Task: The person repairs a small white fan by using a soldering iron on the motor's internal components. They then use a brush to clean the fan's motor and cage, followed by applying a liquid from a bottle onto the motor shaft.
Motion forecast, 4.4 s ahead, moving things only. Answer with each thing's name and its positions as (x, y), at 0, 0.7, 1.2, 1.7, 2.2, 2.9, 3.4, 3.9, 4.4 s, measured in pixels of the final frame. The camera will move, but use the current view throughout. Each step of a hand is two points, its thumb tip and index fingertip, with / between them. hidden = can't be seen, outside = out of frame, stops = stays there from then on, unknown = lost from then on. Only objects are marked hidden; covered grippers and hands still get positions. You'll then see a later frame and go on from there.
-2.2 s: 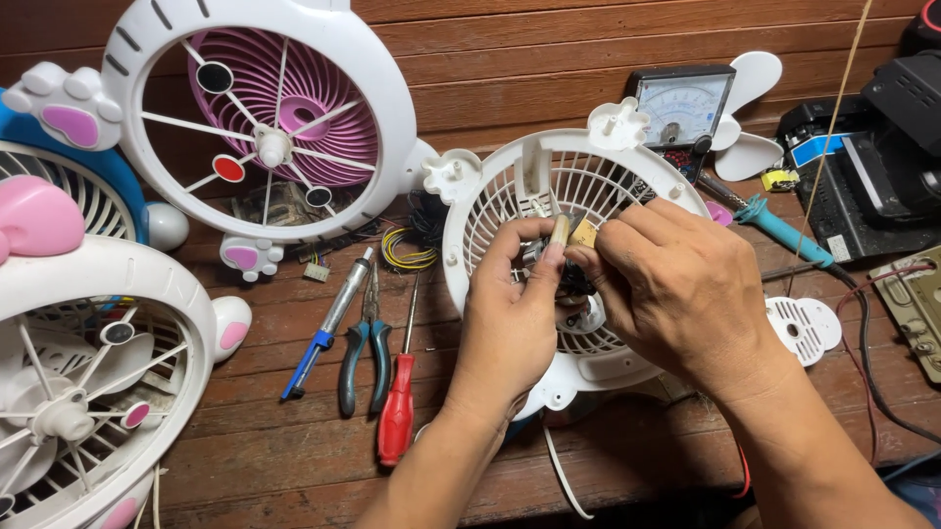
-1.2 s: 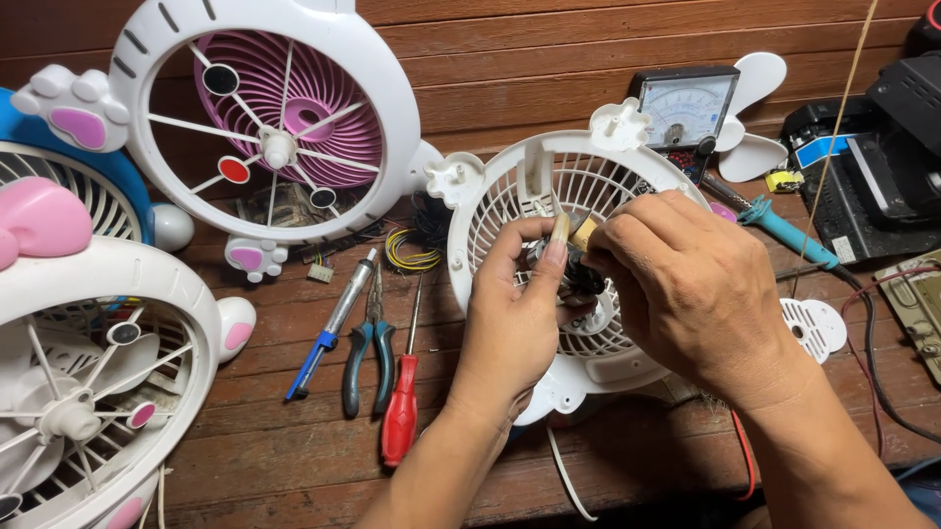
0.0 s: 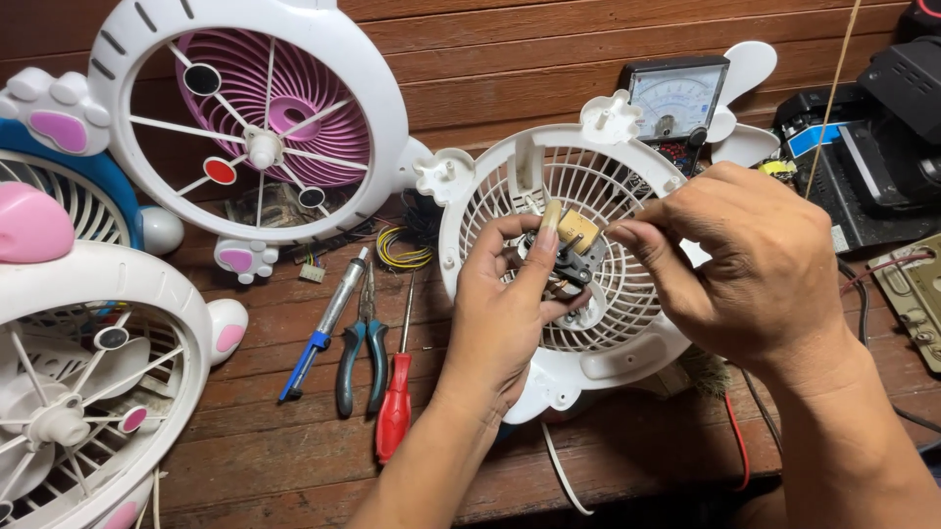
small metal fan motor with yellow coil: (566, 256) (546, 246) (545, 239) (534, 236) (543, 229) (545, 229) (540, 232) (531, 233) (560, 249)
long screwdriver with blue and black handle: hidden hidden (500, 424) (564, 464) (893, 232) (657, 204) (597, 235) (578, 241) (893, 230)
left hand: (549, 235)/(549, 228) (526, 220)/(530, 218) (513, 216)/(521, 222) (503, 210)/(511, 218) (513, 217)/(526, 210) (501, 215)/(522, 211) (503, 220)/(520, 215) (496, 226)/(511, 217) (534, 225)/(538, 236)
right hand: (617, 217)/(631, 226) (494, 451)/(481, 436) (462, 470)/(470, 465) (578, 525)/(557, 496) outside/(892, 137) (593, 229)/(622, 180) (590, 264)/(592, 218) (567, 263)/(571, 225) (939, 191)/(940, 222)

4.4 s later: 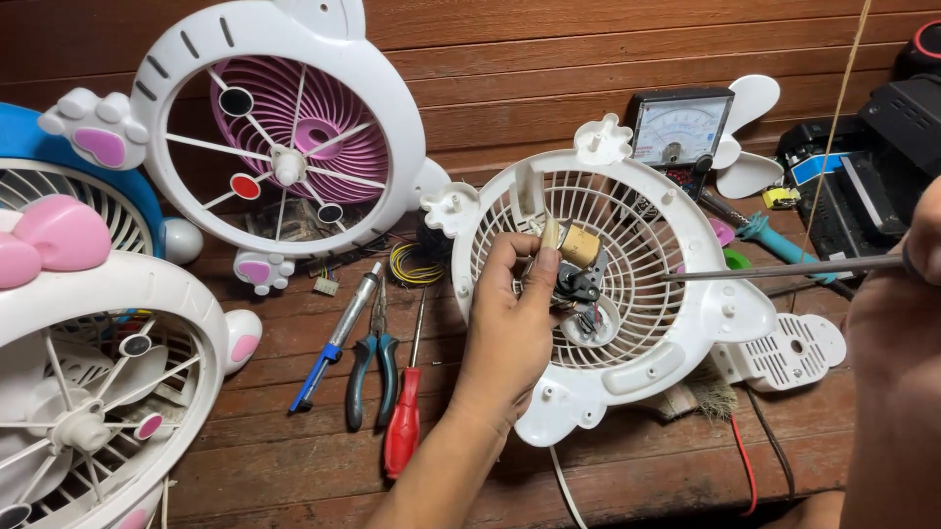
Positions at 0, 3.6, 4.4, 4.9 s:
long screwdriver with blue and black handle: (900, 263) (796, 183) (746, 189) (741, 199)
right hand: outside outside/(875, 131) (893, 132)/(879, 72) unknown

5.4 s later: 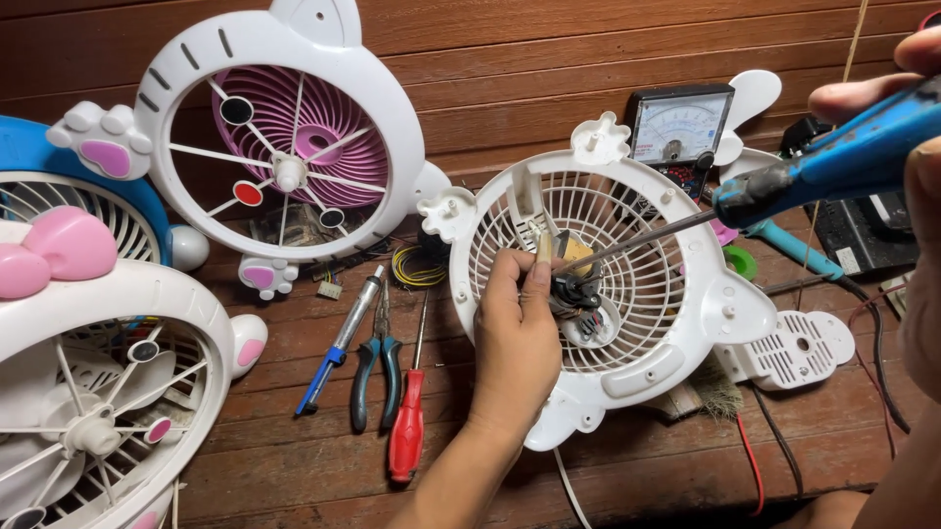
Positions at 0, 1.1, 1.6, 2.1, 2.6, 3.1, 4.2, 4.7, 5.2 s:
small metal fan motor with yellow coil: (573, 282) (553, 262) (536, 258) (545, 262) (545, 263) (545, 264) (559, 272) (563, 269) (593, 248)
long screwdriver with blue and black handle: (731, 206) hidden hidden hidden (620, 497) hidden (538, 452) stops
left hand: (541, 268)/(549, 285) (506, 252)/(530, 254) (499, 244)/(511, 244) (532, 236)/(522, 242) (513, 222)/(523, 240) (502, 221)/(524, 249) (518, 232)/(533, 257) (528, 231)/(545, 253) (549, 236)/(545, 236)

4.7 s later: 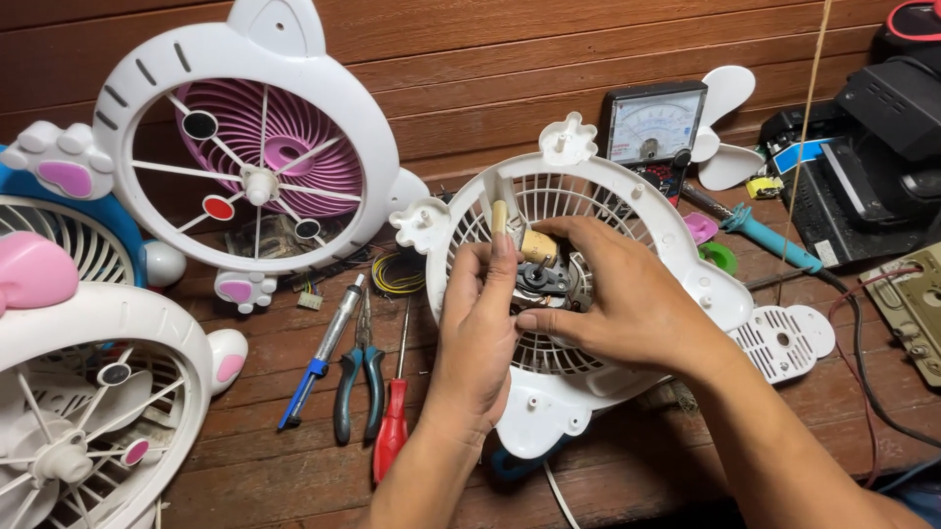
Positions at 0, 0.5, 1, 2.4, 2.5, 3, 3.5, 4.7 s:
small metal fan motor with yellow coil: (540, 275) (568, 253) (575, 241) (569, 248) (558, 261) (557, 270) stops
left hand: (500, 239)/(521, 260) (517, 247)/(519, 243) (593, 336)/(532, 219) (584, 314)/(535, 221) (560, 311)/(532, 223) (588, 305)/(534, 228) stops
right hand: (520, 326)/(537, 225) (560, 294)/(572, 223) (574, 265)/(581, 246) (570, 264)/(584, 264) (560, 273)/(572, 274) (603, 232)/(604, 238) (596, 235)/(605, 258) (591, 236)/(610, 258)

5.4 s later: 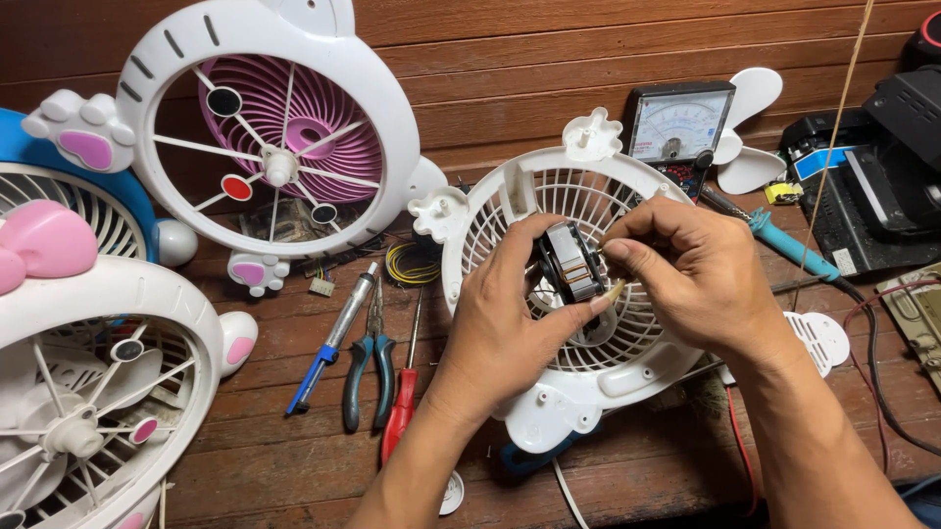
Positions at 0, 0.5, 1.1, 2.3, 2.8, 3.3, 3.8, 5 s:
small metal fan motor with yellow coil: (569, 264) (568, 264) (571, 266) (563, 265) (560, 277) (557, 277) (551, 274) (565, 279)
left hand: (605, 300)/(560, 223) (604, 302)/(561, 223) (605, 306)/(566, 227) (596, 304)/(560, 228) (588, 321)/(555, 239) (580, 321)/(567, 236) (579, 317)/(560, 234) (589, 323)/(568, 240)
right hand: (613, 243)/(613, 250) (614, 241)/(618, 255) (617, 233)/(629, 262) (608, 248)/(607, 248) (586, 248)/(626, 279) (580, 258)/(611, 269) (589, 259)/(591, 259) (605, 244)/(649, 277)

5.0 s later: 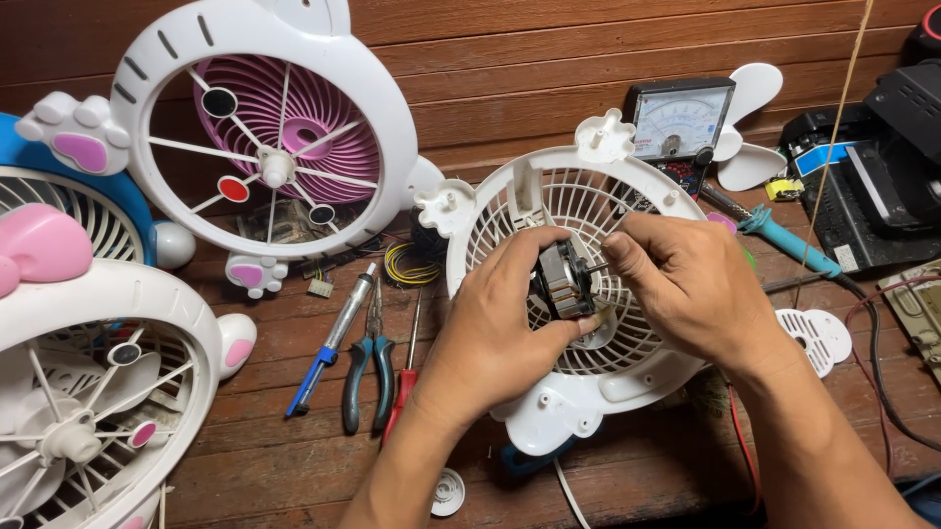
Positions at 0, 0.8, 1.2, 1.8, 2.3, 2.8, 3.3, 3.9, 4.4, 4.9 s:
small metal fan motor with yellow coil: (565, 278) (561, 274) (562, 276) (559, 274) (560, 275) (559, 274) (563, 271) (566, 269) (537, 259) (499, 268)
left hand: (588, 322)/(567, 238) (585, 317)/(559, 234) (586, 315)/(562, 235) (585, 311)/(557, 233) (583, 310)/(557, 236) (581, 312)/(556, 228) (581, 308)/(554, 223) (557, 317)/(559, 228) (572, 296)/(527, 222) (543, 291)/(485, 244)
right hand: (604, 242)/(649, 275) (603, 245)/(623, 255) (599, 240)/(644, 275) (598, 253)/(607, 258) (601, 253)/(604, 256) (601, 253)/(606, 257) (600, 246)/(607, 254) (573, 306)/(577, 207) (690, 256)/(687, 202) (742, 386)/(735, 346)

